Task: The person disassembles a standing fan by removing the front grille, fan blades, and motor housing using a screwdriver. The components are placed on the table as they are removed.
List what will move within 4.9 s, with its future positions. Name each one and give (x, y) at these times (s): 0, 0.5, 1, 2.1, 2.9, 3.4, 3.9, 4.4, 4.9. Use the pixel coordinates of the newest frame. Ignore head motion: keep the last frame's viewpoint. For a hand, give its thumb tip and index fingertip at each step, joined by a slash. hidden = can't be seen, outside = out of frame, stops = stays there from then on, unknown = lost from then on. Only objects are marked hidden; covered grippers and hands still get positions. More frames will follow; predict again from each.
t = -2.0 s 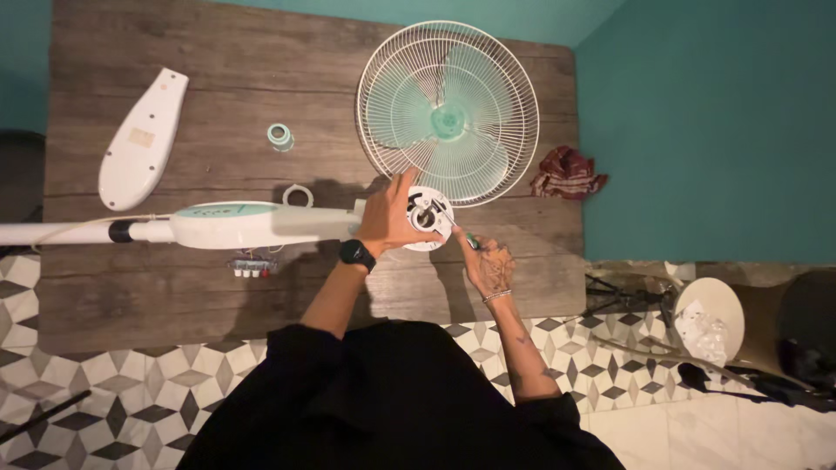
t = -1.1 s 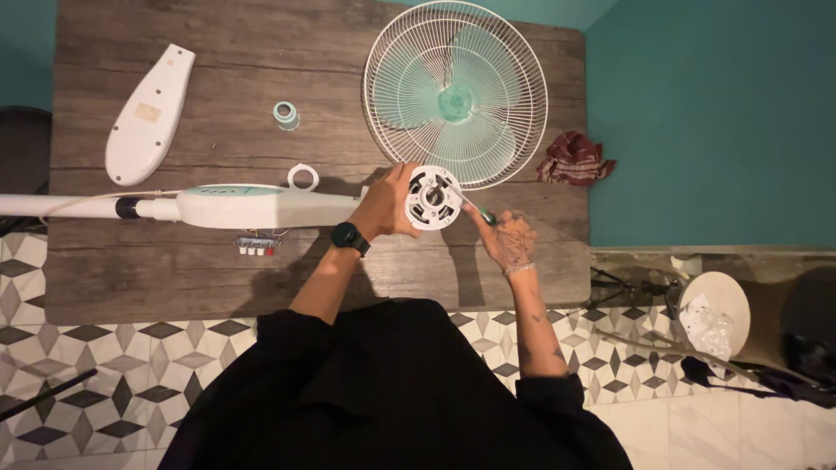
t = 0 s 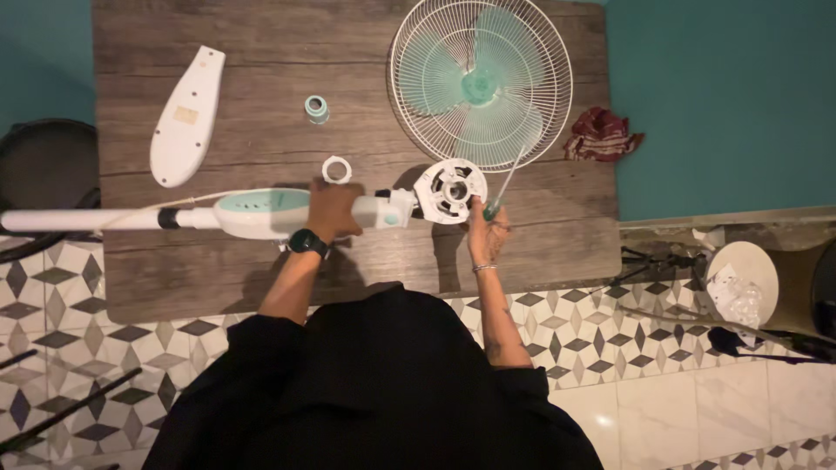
white fan stand with motor head: (281, 214) (279, 222) (279, 209) (256, 202) (262, 200) (260, 203) (263, 189) stops
green-handled screwdriver: (500, 196) (498, 186) (494, 184) (433, 239) (446, 227) (446, 227) (451, 216) (453, 226) (449, 223)
left hand: (356, 231)/(361, 198) (365, 249)/(361, 202) (445, 166)/(462, 152) (451, 160)/(455, 156) (446, 161)/(459, 168) (448, 166)/(459, 173) (456, 148)/(456, 148) stops
right hand: (477, 200)/(479, 208) (478, 197)/(482, 198) (471, 193)/(477, 201) (440, 225)/(425, 239) (444, 222)/(430, 248) (445, 218)/(437, 240) (448, 207)/(437, 234) (450, 222)/(437, 247) (447, 218)/(436, 244)

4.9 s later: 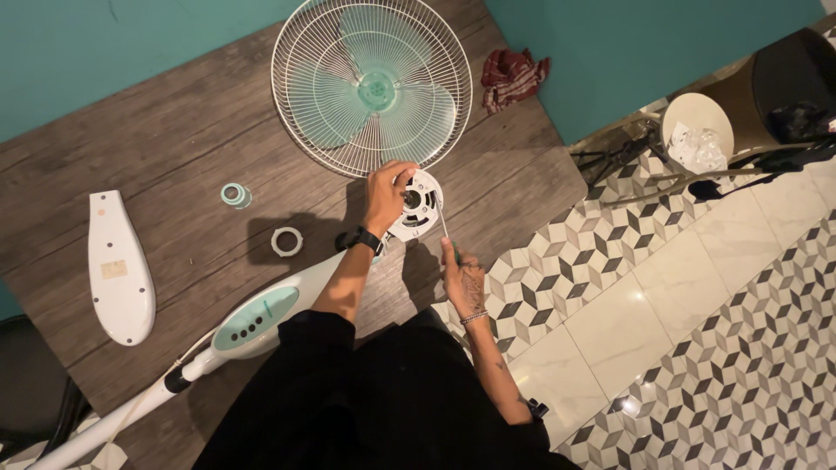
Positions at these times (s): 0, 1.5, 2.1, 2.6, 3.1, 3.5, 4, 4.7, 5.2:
left hand: (411, 168)/(414, 166) (415, 173)/(418, 168) (416, 178)/(418, 178) (419, 172)/(418, 179) (422, 188)/(426, 177) (417, 184)/(425, 178) (414, 174)/(420, 170) (415, 172)/(418, 168) (421, 174)/(424, 169)
right hand: (446, 239)/(446, 264) (448, 234)/(449, 262) (440, 242)/(441, 260) (437, 246)/(436, 257) (436, 240)/(431, 266) (441, 236)/(435, 265) (442, 236)/(439, 263) (445, 243)/(440, 258) (445, 247)/(461, 241)

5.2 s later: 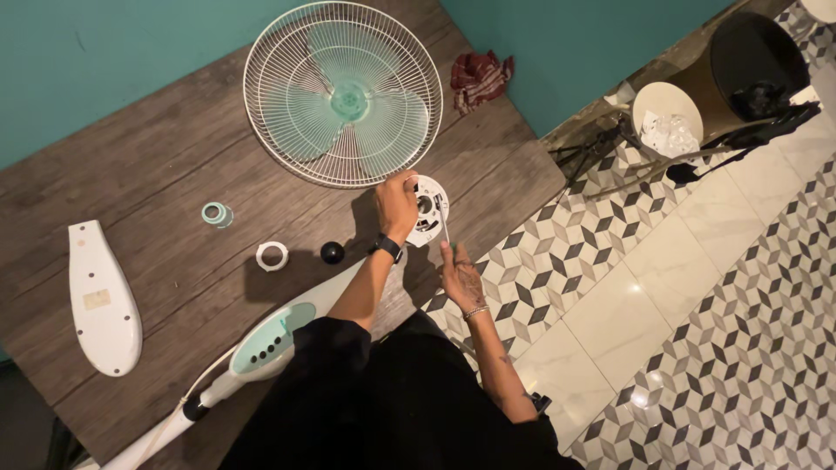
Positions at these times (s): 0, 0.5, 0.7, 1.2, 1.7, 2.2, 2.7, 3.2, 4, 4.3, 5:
white fan stand with motor head: (280, 332) (279, 328) (279, 334) (278, 337) (274, 338) (270, 333) (269, 335) (269, 339) (265, 338) (268, 343) (271, 343)
left hand: (411, 176)/(413, 171) (413, 174)/(414, 171) (414, 176)/(415, 173) (411, 181)/(413, 174) (414, 181)/(420, 185) (407, 177)/(421, 185) (404, 173)/(419, 188) (410, 182)/(424, 186) (408, 183)/(419, 183) stops
right hand: (441, 247)/(455, 240) (449, 240)/(445, 256) (451, 246)/(446, 262) (448, 239)/(441, 261) (444, 244)/(442, 265) (445, 239)/(440, 265) (446, 242)/(441, 265) (450, 242)/(442, 267) (442, 240)/(436, 263) (442, 240)/(437, 264) (440, 242)/(441, 257)

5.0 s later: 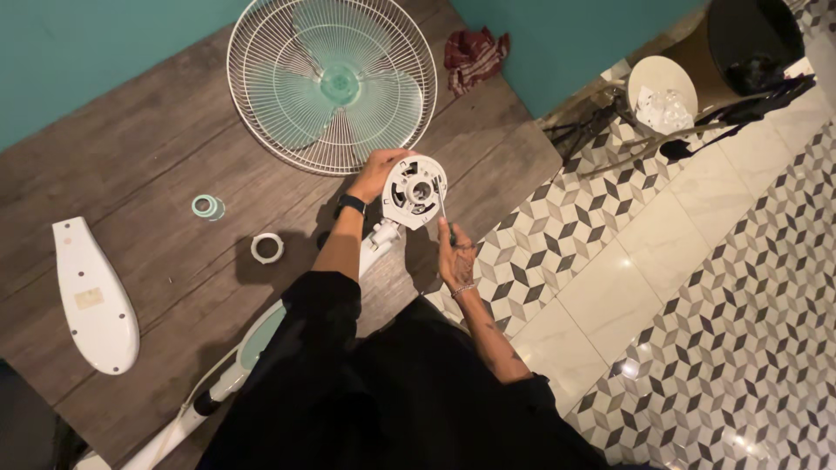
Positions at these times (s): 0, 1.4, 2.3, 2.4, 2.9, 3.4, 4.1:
white fan stand with motor head: (272, 326) (281, 318) (290, 314) (289, 313) (288, 312) (286, 309) (301, 316)
green-handled screwdriver: (445, 219) (447, 218) (438, 206) (437, 205) (436, 208) (416, 248) (418, 131)
left hand: (409, 156)/(414, 160) (427, 156)/(422, 162) (416, 214)/(424, 179) (416, 203)/(426, 178) (415, 196)/(421, 177) (413, 184)/(421, 168) (422, 196)/(398, 145)
right hand: (441, 222)/(442, 237) (446, 220)/(440, 240) (438, 204)/(429, 233) (436, 201)/(428, 228) (438, 201)/(428, 223) (417, 251)/(411, 269) (413, 167)/(413, 145)

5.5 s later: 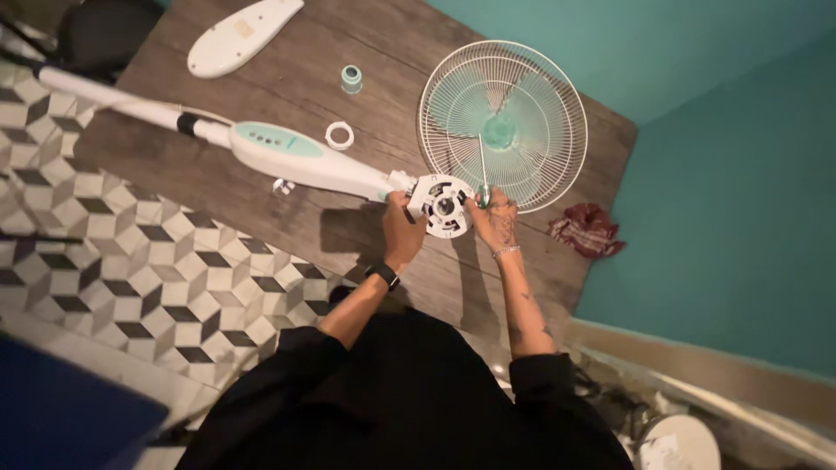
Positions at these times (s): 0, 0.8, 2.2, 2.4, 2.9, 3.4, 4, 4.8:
green-handled screwdriver: (485, 183) (460, 208) (480, 208) (480, 207) (475, 207) (476, 207) (485, 213) (480, 206)
left hand: (424, 214)/(407, 196) (414, 214)/(397, 191) (415, 208)/(407, 187) (411, 198)/(406, 188) (416, 164)/(408, 162) (414, 165)/(406, 167) (414, 172)/(406, 169) (417, 174)/(412, 173)
right hand: (466, 202)/(481, 198) (459, 211)/(469, 208) (476, 215)/(484, 213) (475, 212)/(488, 213) (479, 220)/(483, 205) (474, 211)/(486, 209) (486, 223)/(486, 213) (476, 214)/(496, 205)

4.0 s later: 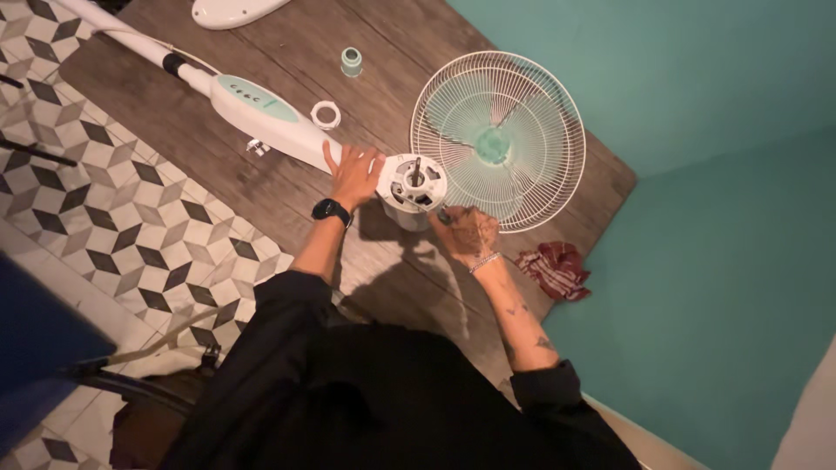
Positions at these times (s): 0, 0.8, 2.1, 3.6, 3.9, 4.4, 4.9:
green-handled screwdriver: (435, 213) (430, 204) (423, 209) (428, 239) (420, 246) (409, 233) (396, 231)
left hand: (380, 157)/(376, 153) (384, 160)/(382, 159) (388, 160)/(387, 160) (396, 174)/(395, 171) (397, 182)/(402, 173) (387, 219)/(404, 172) (391, 220)/(409, 167)
right hand: (433, 223)/(437, 213) (424, 210)/(447, 208) (422, 215)/(421, 208) (426, 252)/(431, 236) (417, 241)/(416, 259) (408, 235)/(400, 266) (397, 228)/(383, 247)

